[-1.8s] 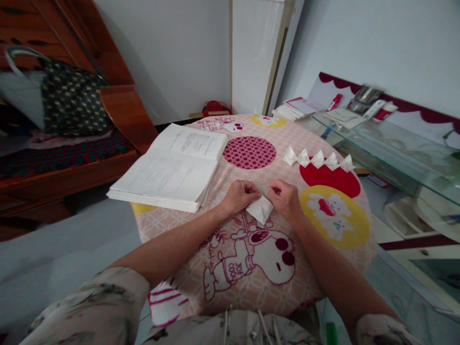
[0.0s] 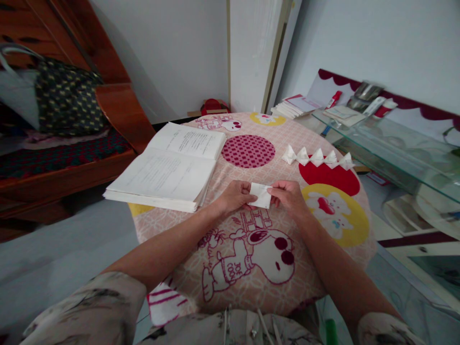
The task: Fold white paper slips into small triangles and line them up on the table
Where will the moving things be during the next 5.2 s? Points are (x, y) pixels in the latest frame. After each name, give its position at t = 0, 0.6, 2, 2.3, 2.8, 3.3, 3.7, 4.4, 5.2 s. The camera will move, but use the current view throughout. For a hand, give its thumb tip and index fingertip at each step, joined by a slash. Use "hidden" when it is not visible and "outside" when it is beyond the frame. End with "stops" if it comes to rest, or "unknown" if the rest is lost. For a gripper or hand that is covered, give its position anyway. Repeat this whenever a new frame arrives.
left hand: (258, 200)/(257, 197) (252, 200)/(260, 202) (254, 197)/(253, 201) (255, 194)/(252, 199) (255, 193)/(252, 195) (255, 193)/(252, 195) (255, 193)/(252, 195) (254, 194)/(258, 193) (254, 205)/(259, 208)
right hand: (267, 190)/(268, 193) (262, 192)/(262, 194) (267, 201)/(269, 207) (268, 201)/(272, 207) (267, 199)/(273, 206) (270, 199)/(273, 204) (268, 199)/(271, 204) (267, 198)/(268, 203) (269, 202)/(271, 203)

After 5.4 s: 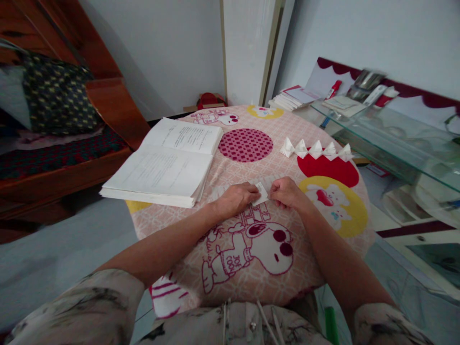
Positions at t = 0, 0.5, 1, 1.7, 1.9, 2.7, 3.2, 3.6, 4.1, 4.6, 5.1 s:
left hand: (252, 200)/(258, 202) (247, 191)/(256, 194) (244, 185)/(243, 190) (244, 190)/(243, 193) (244, 189)/(242, 192) (240, 190)/(242, 192) (248, 189)/(244, 191) (257, 181)/(252, 189) (261, 180)/(256, 190) (261, 184)/(258, 191) (258, 186)/(257, 183)
right hand: (272, 198)/(272, 198) (260, 193)/(259, 192) (259, 194)/(259, 192) (259, 193)/(259, 192) (258, 193)/(259, 192) (258, 193)/(259, 193) (260, 192)/(264, 191) (261, 187)/(262, 190) (264, 185)/(264, 188) (264, 187)/(264, 189) (264, 183)/(266, 186)

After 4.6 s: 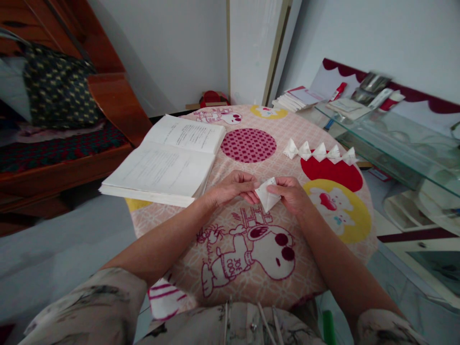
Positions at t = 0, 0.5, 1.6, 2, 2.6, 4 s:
right hand: (267, 188)/(267, 191) (267, 184)/(269, 188) (270, 177)/(275, 189) (267, 182)/(267, 175) (267, 183)/(270, 187) (269, 183)/(272, 189)

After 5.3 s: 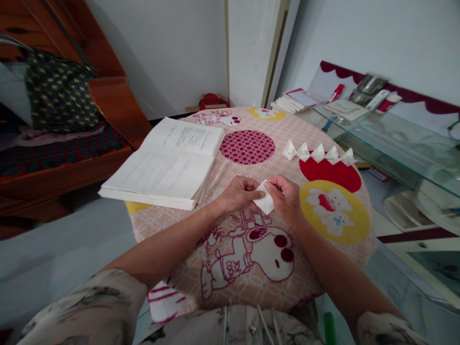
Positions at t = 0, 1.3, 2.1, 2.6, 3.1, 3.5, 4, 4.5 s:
white folded paper slip: (264, 198) (268, 196) (259, 193) (260, 196) (258, 193) (258, 191) (263, 188) (263, 189)
left hand: (268, 197)/(262, 198) (260, 197)/(257, 198) (263, 192)/(262, 194) (266, 195)/(264, 198) (262, 192)/(261, 194) (262, 188)/(260, 193) (257, 182)/(257, 176) (255, 190)/(268, 173)
right hand: (266, 184)/(268, 191) (271, 182)/(272, 188) (263, 189)/(265, 195) (264, 197)/(265, 199) (272, 192)/(273, 197) (265, 188)/(268, 195) (271, 184)/(274, 191) (271, 184)/(274, 191)

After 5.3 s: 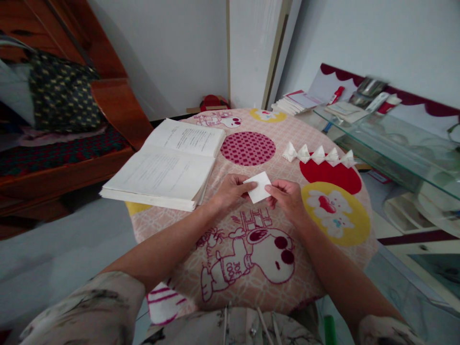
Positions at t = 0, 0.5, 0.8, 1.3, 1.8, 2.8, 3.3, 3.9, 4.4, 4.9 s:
white folded paper slip: (258, 187) (257, 188) (257, 190) (258, 188) (257, 185) (258, 186) (261, 192) (261, 192) (260, 193) (258, 199)
left hand: (259, 183)/(258, 191) (259, 188)/(257, 190) (254, 187)/(255, 183) (260, 182)/(261, 186) (258, 180)/(255, 181) (259, 185)/(256, 186) (258, 191)/(260, 191) (260, 186)/(257, 188) (259, 187)/(258, 187) (255, 196)/(258, 199)
right hand: (266, 186)/(268, 194) (265, 189)/(261, 188) (268, 188)/(261, 186) (269, 189)/(259, 187) (269, 184)/(263, 181) (269, 187)/(265, 189) (266, 190)/(265, 193) (269, 191)/(267, 197) (268, 193)/(267, 197) (266, 198)/(266, 202)

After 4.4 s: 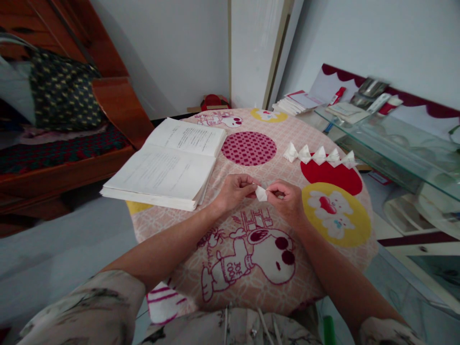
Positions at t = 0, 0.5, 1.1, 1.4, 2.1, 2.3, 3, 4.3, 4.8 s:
white folded paper slip: (261, 194) (259, 200) (260, 202) (259, 204) (258, 202) (258, 202) (256, 199) (260, 194) (260, 196)
left hand: (260, 187)/(258, 187) (256, 196)/(259, 199) (247, 193)/(247, 196) (261, 197)/(257, 199) (257, 195)/(257, 199) (257, 195)/(256, 199) (256, 193)/(252, 196) (256, 187)/(260, 187) (257, 192)/(260, 189)
right hand: (269, 193)/(268, 198) (266, 198)/(267, 203) (267, 200)/(266, 202) (264, 199)/(264, 201) (264, 197)/(263, 201) (265, 198)/(265, 201) (270, 197)/(270, 197) (268, 187)/(267, 188) (268, 188)/(267, 188)

